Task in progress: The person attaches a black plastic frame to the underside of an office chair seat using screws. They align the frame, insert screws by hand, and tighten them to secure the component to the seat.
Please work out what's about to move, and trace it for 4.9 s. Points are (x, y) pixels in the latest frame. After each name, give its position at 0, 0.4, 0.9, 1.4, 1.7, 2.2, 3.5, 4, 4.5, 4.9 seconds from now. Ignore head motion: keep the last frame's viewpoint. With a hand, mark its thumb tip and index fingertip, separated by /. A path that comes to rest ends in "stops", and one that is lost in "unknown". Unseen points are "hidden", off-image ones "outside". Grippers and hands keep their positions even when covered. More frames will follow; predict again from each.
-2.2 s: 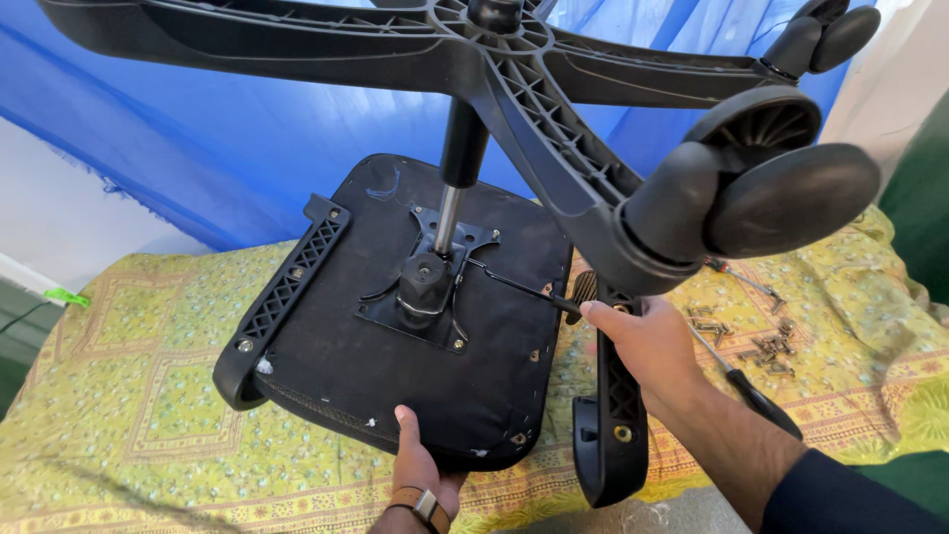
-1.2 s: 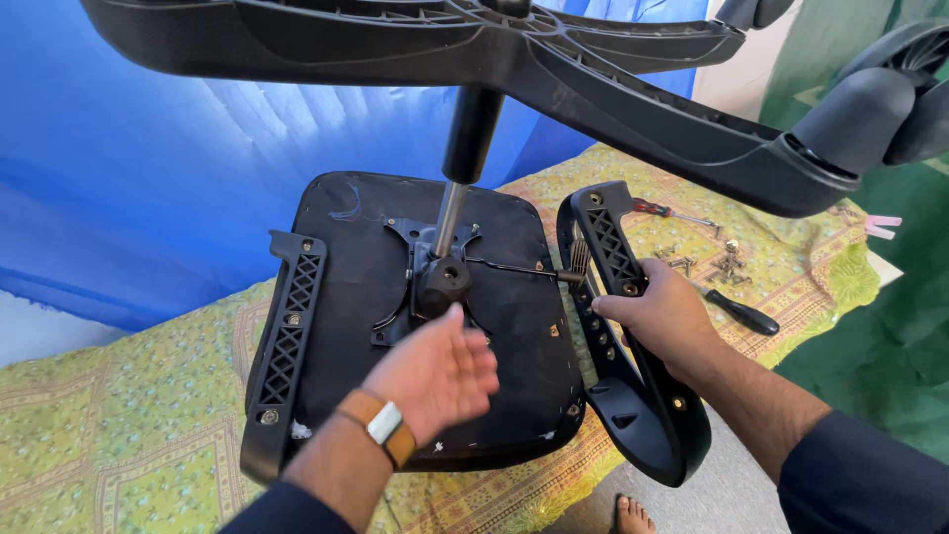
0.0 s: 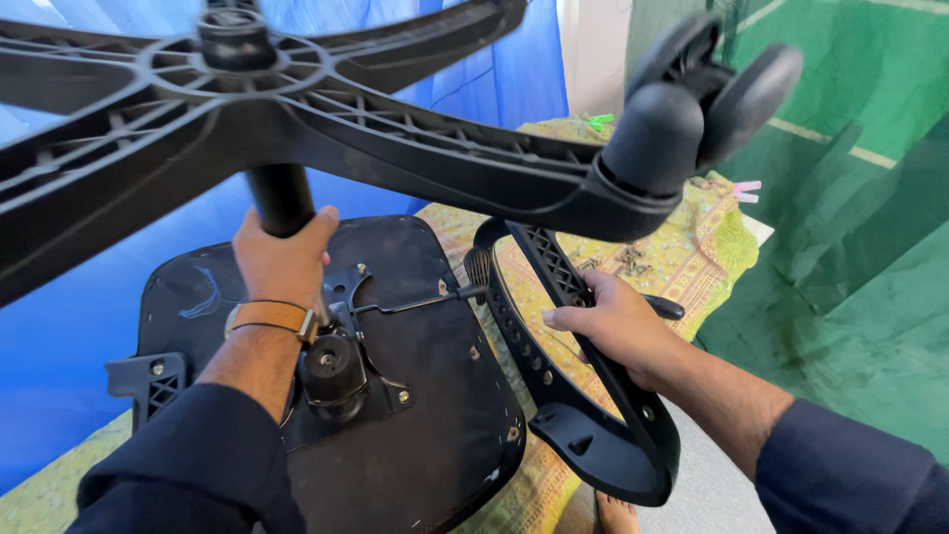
black office chair seat with wheeled base: (335, 363) (322, 326) (316, 313) (312, 308) (311, 309) (308, 330) (326, 347) stops
black plastic armrest frame: (581, 341) (580, 324) (538, 269) (495, 251) (479, 262) (479, 296) (495, 321) (500, 317) stops
left hand: (330, 208)/(302, 213) (182, 159)/(167, 167) (121, 153)/(89, 158) (115, 146)/(88, 156) (116, 146)/(96, 160) (136, 147)/(118, 162) (317, 372)/(257, 378) (549, 509)/(536, 530) (543, 414)/(581, 417) (519, 404)/(548, 389)
right hand: (549, 319)/(556, 291) (542, 292)/(543, 280) (495, 233)/(485, 236) (442, 237)/(432, 229) (432, 245)/(439, 203) (440, 266)/(440, 283) (467, 292)/(463, 315) (469, 289)/(463, 313) (474, 287)/(465, 313) (476, 284)/(466, 304)

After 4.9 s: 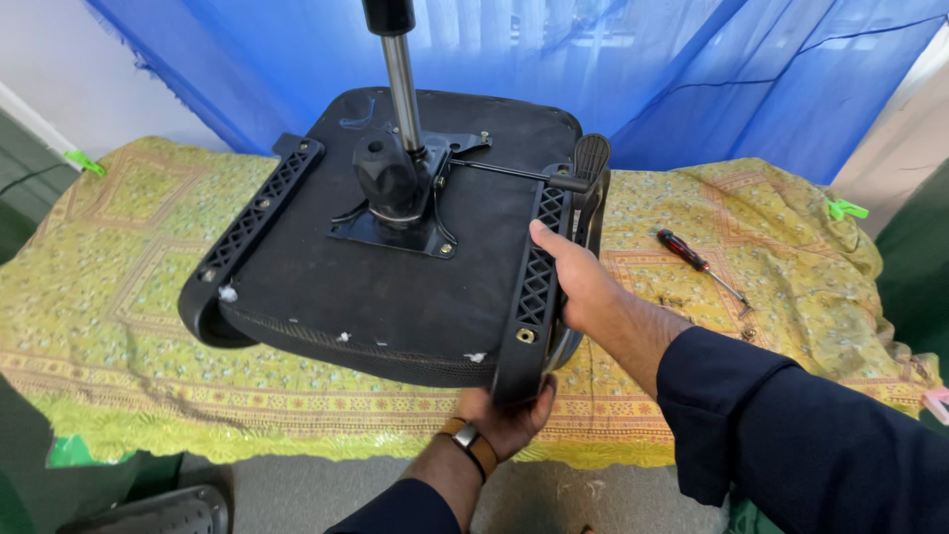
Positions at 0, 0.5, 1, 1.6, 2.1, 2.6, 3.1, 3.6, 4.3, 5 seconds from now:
black office chair seat with wheeled base: (403, 200) (416, 197) (420, 205) stops
black plastic armrest frame: (546, 270) (558, 263) (559, 274) (560, 265) (560, 265) (572, 265) (579, 262) (560, 269) stops
left hand: (507, 352)/(539, 360) (473, 372)/(488, 367) (449, 323)/(446, 339) (444, 325)/(445, 328) (440, 330)/(428, 342) (447, 327)/(428, 337) (445, 329)/(421, 357) (444, 326)/(432, 337) (439, 326)/(454, 324) (436, 326)/(453, 332)
right hand: (536, 227)/(520, 240) (546, 223)/(529, 232) (550, 231)/(535, 253) (555, 220)/(535, 230) (559, 218)/(564, 233) (572, 217)/(551, 233) (580, 215)/(560, 226) (561, 220)/(551, 234) (553, 229)/(575, 233) (559, 236)/(554, 240)

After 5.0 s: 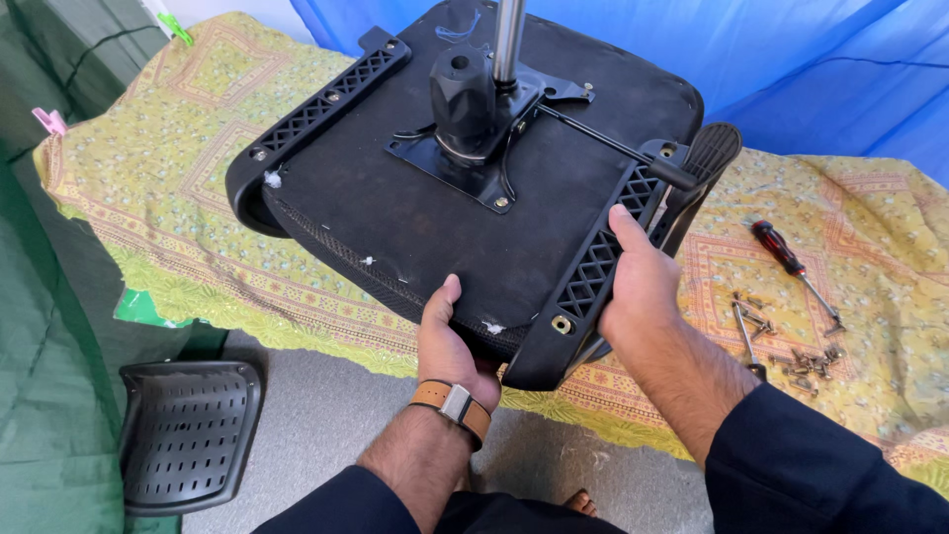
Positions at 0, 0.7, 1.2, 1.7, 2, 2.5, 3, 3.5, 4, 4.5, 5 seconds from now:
black office chair seat with wheeled base: (472, 145) (461, 144) (454, 142) (464, 132) (459, 142) (456, 156) (460, 158) stops
black plastic armrest frame: (605, 252) (603, 245) (599, 246) (606, 245) (605, 250) (594, 266) (593, 268) (601, 259) (592, 267) (592, 263) (575, 258)
left hand: (453, 279)/(473, 288) (451, 274)/(478, 278) (414, 334)/(467, 329) (538, 344)/(562, 355) (513, 350)/(555, 353) (441, 328)/(510, 325) (530, 332)/(513, 324) (534, 325)/(505, 316) (495, 335)/(468, 360) (642, 466)/(629, 453) (725, 382)/(715, 361)
right hand: (617, 213)/(610, 215) (610, 201)/(587, 200) (606, 196)/(591, 193) (615, 199)/(596, 196) (613, 212)/(597, 209) (606, 222)/(596, 219) (602, 229)/(594, 231) (604, 226)/(592, 223) (601, 231)/(593, 232) (595, 222)/(583, 229) (588, 215)/(583, 232)

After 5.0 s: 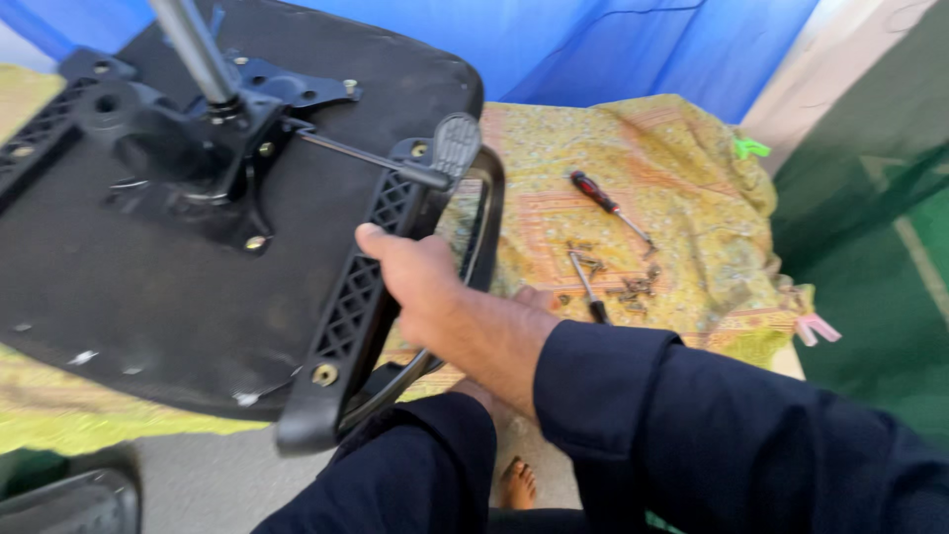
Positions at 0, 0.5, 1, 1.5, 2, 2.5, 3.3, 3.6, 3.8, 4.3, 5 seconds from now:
black plastic armrest frame: (371, 274) (365, 269) (370, 261) (371, 263) (367, 275) (384, 271) (392, 272) stops
small metal screw: hidden hidden hidden hidden hidden (472, 452) (163, 498) (165, 509) (166, 516) outside outside
left hand: (562, 342)/(551, 324) (587, 280)/(587, 247) (589, 268)/(599, 263) (577, 263)/(582, 264) (602, 311)/(605, 299) (485, 438)/(486, 410) (327, 385)/(312, 372) (333, 386)/(326, 385) (334, 398)/(328, 391) (341, 401)/(325, 395) (325, 393)/(311, 388)
right hand: (366, 229)/(378, 242) (359, 225)/(383, 253) (365, 222)/(388, 251) (364, 218)/(398, 255) (359, 221)/(373, 246) (364, 228)/(363, 229) (375, 230)/(368, 231) stops

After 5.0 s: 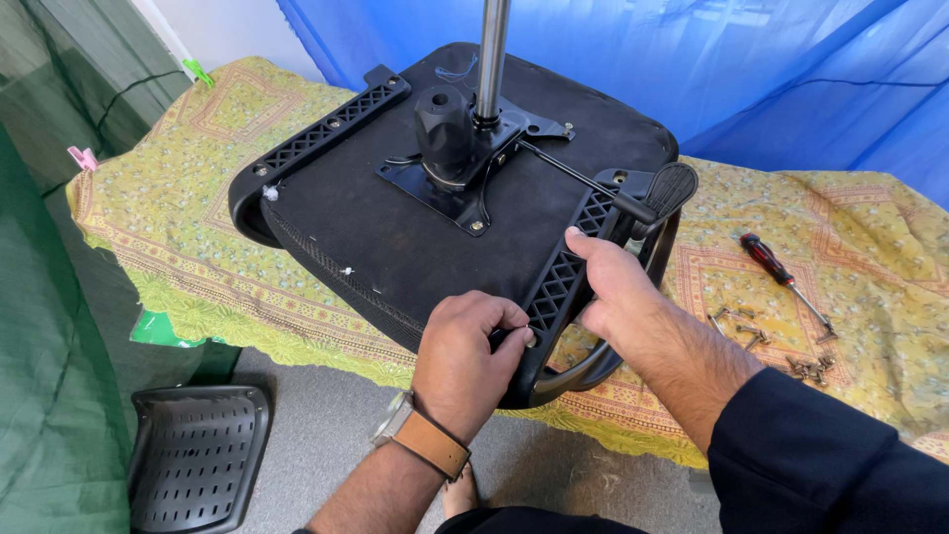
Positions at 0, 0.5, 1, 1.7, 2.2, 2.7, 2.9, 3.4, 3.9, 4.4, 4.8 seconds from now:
black office chair seat with wheeled base: (455, 172) (455, 172) (455, 172) (460, 166) (455, 170) (459, 173) (459, 170) (461, 169) (457, 161) (443, 146) (429, 139)
black plastic armrest frame: (574, 267) (576, 268) (574, 269) (588, 264) (584, 271) (587, 277) (590, 276) (592, 278) (602, 264) (602, 243) (606, 239)
left hand: (525, 334)/(518, 326) (528, 330)/(524, 309) (425, 327)/(399, 343) (475, 318)/(491, 325) (428, 311)/(451, 316) (463, 326)/(499, 337) (506, 355)/(539, 364) (516, 359)/(533, 371) (452, 290)/(465, 305) (454, 284)/(486, 312) (414, 172)/(379, 199)
right hand: (571, 230)/(561, 235) (573, 230)/(561, 236) (570, 230)/(559, 233) (590, 219)/(566, 225) (586, 224)/(561, 233) (594, 226)/(566, 238) (598, 226)/(567, 236) (597, 229)/(569, 241) (606, 218)/(580, 228) (607, 191)/(582, 208) (605, 190)/(583, 212)

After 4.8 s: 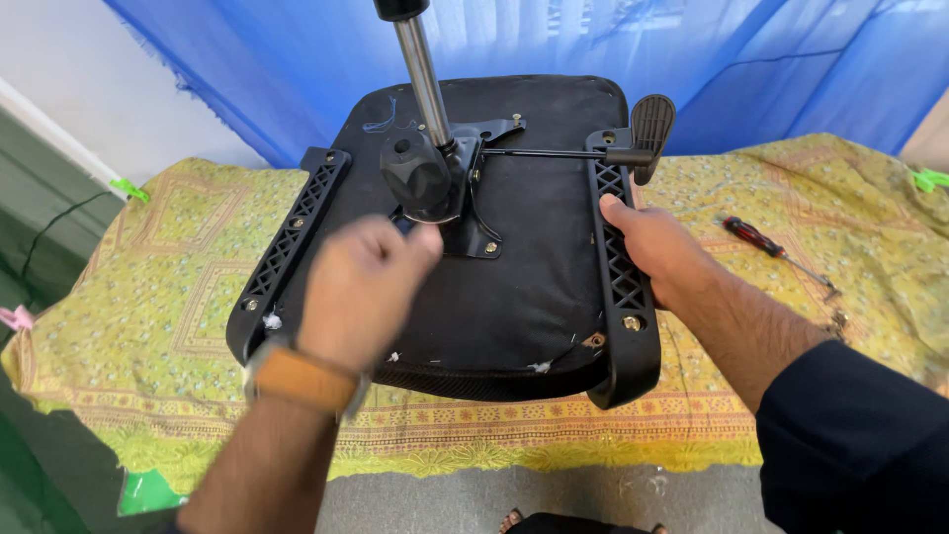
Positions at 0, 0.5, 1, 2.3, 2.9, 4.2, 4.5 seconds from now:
black office chair seat with wheeled base: (433, 205) (429, 200) (436, 196) (434, 167) (434, 194) (432, 189) (435, 185)
black plastic armrest frame: (620, 245) (611, 249) (612, 247) (599, 223) (597, 215) (607, 217) (605, 219)
left hand: (429, 242)/(398, 279) (446, 40)/(445, 38) (461, 16)/(457, 52) outside/(431, 9) outside/(433, 12) outside/(431, 6) outside/(436, 4)
right hand: (604, 199)/(588, 225) (597, 204)/(582, 231) (601, 207)/(578, 237) (600, 284)/(587, 306) (629, 276)/(609, 286) (636, 283)/(620, 294) (636, 279)/(622, 292)

